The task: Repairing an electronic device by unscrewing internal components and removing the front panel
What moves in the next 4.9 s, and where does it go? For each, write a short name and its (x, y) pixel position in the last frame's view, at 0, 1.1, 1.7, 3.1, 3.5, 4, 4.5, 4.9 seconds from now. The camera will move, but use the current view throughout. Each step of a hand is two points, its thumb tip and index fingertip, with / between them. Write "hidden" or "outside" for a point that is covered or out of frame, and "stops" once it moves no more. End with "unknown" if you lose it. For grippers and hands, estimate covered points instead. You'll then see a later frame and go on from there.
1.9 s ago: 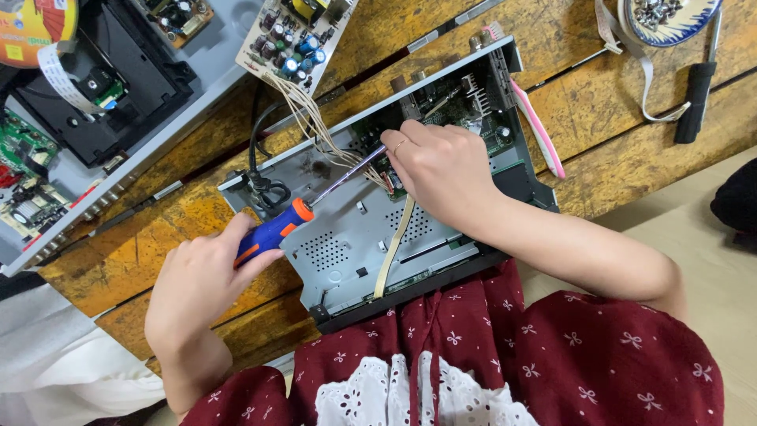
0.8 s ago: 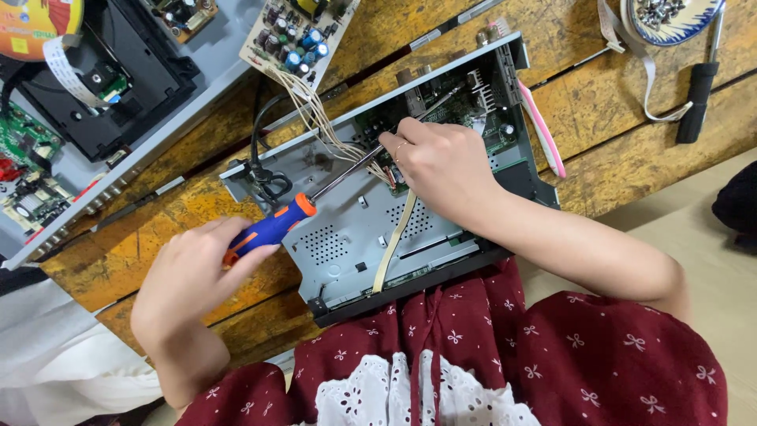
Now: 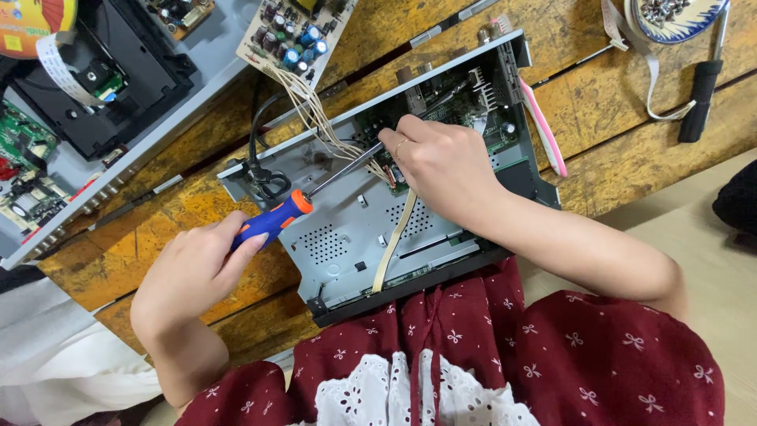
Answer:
blue and orange long screwdriver: (317, 191) (322, 189) (314, 195) (309, 196) (319, 212) (315, 210) (318, 207) (321, 209)
left hand: (256, 241)/(241, 246) (267, 246)/(246, 240) (257, 252)/(247, 245) (264, 257)/(241, 240) (281, 275)/(244, 270) (270, 274)/(237, 264) (278, 269)/(247, 253) (287, 271)/(250, 258)
right hand: (403, 148)/(387, 130) (406, 164)/(401, 143) (565, 192)/(579, 178) (580, 232)/(589, 233) (467, 250)/(469, 210) (370, 214)/(364, 209) (372, 187)/(362, 179) (373, 191)/(360, 178)

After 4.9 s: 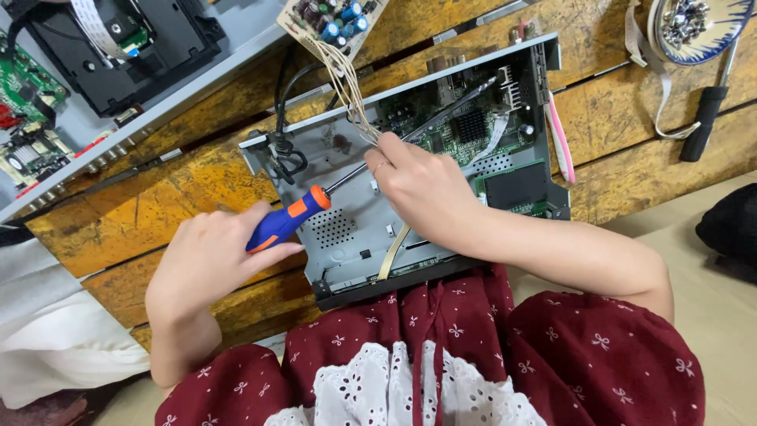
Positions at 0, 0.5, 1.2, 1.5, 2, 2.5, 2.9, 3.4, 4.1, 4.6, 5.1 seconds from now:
left hand: (297, 247)/(258, 231) (293, 251)/(270, 226) (291, 248)/(269, 226) (291, 245)/(269, 224) (292, 245)/(268, 224) (290, 243)/(268, 220) stops
right hand: (394, 171)/(383, 157) (386, 156)/(389, 161) (386, 159)/(383, 163) (388, 160)/(380, 161) (385, 158)/(382, 161) (385, 157)/(379, 159) (386, 154)/(377, 158) (385, 153)/(374, 156) stops

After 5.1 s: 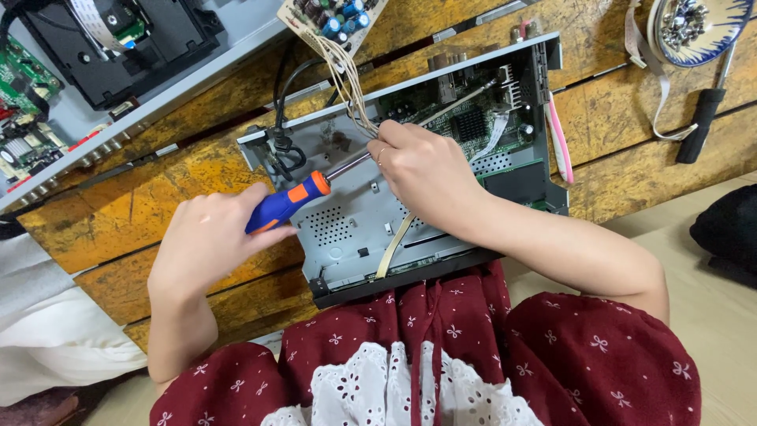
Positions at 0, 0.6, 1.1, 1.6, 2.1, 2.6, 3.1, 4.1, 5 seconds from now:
left hand: (284, 234)/(263, 210) (283, 236)/(261, 210) (284, 236)/(262, 211) (285, 236)/(261, 212) (283, 235)/(260, 214) (283, 236)/(259, 215) (284, 235)/(259, 214) (269, 238)/(248, 212) (272, 237)/(250, 218)

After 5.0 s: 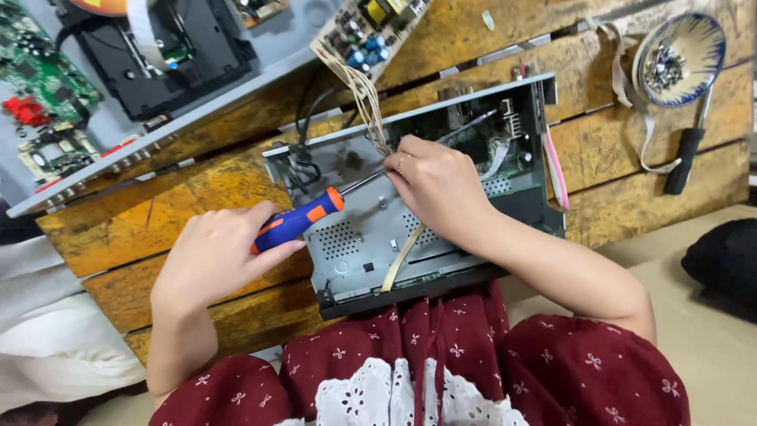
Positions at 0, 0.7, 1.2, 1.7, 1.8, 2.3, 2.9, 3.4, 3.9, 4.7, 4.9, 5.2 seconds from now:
left hand: (289, 250)/(269, 232) (285, 252)/(271, 226) (284, 249)/(265, 225) (285, 247)/(265, 221) (284, 247)/(265, 221) (287, 244)/(273, 215) (292, 238)/(277, 231) (297, 233)/(274, 227) (300, 239)/(277, 228) (291, 237)/(276, 228) (294, 234)/(282, 235) (293, 226)/(283, 243)
right hand: (394, 171)/(394, 172) (397, 169)/(399, 171) (392, 175)/(389, 179) (390, 171)/(385, 177) (390, 171)/(384, 176) (390, 174)/(382, 174) (392, 180)/(385, 173) (429, 172)/(413, 150) (632, 42)/(522, 48) (647, 46)/(528, 74) stops

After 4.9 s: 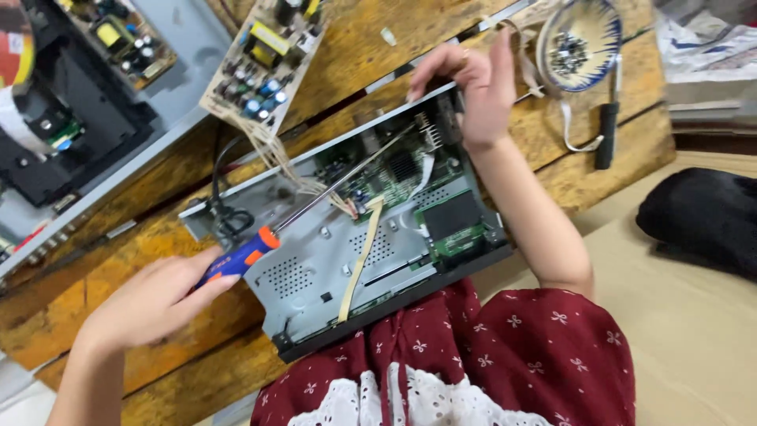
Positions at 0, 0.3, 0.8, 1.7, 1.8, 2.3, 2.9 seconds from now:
left hand: (228, 280)/(218, 282) (227, 271)/(222, 290) (239, 271)/(234, 282) (237, 262)/(202, 265) (238, 262)/(201, 261) (239, 276)/(206, 269) (227, 284)/(207, 270)
right hand: (508, 38)/(417, 83) (502, 37)/(414, 83) (500, 40)/(414, 85) (498, 41)/(415, 86) (499, 42)/(416, 85) (484, 62)/(408, 93) (492, 64)/(416, 91)

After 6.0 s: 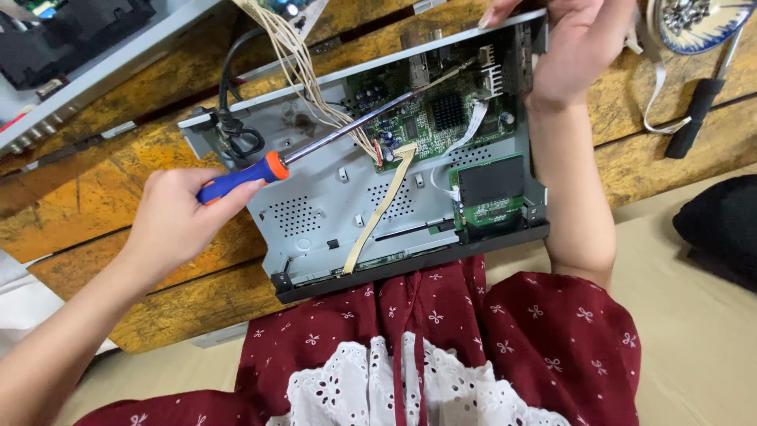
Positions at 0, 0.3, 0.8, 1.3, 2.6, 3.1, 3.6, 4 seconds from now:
blue and orange long screwdriver: (295, 156) (296, 145) (294, 141) (292, 146) stops
left hand: (251, 188)/(220, 217) (256, 177)/(220, 194) (258, 181)/(214, 189) (234, 189)/(225, 216) (240, 206)/(224, 207) (237, 201)/(219, 205) (239, 196)/(215, 202) (241, 198)/(219, 197)

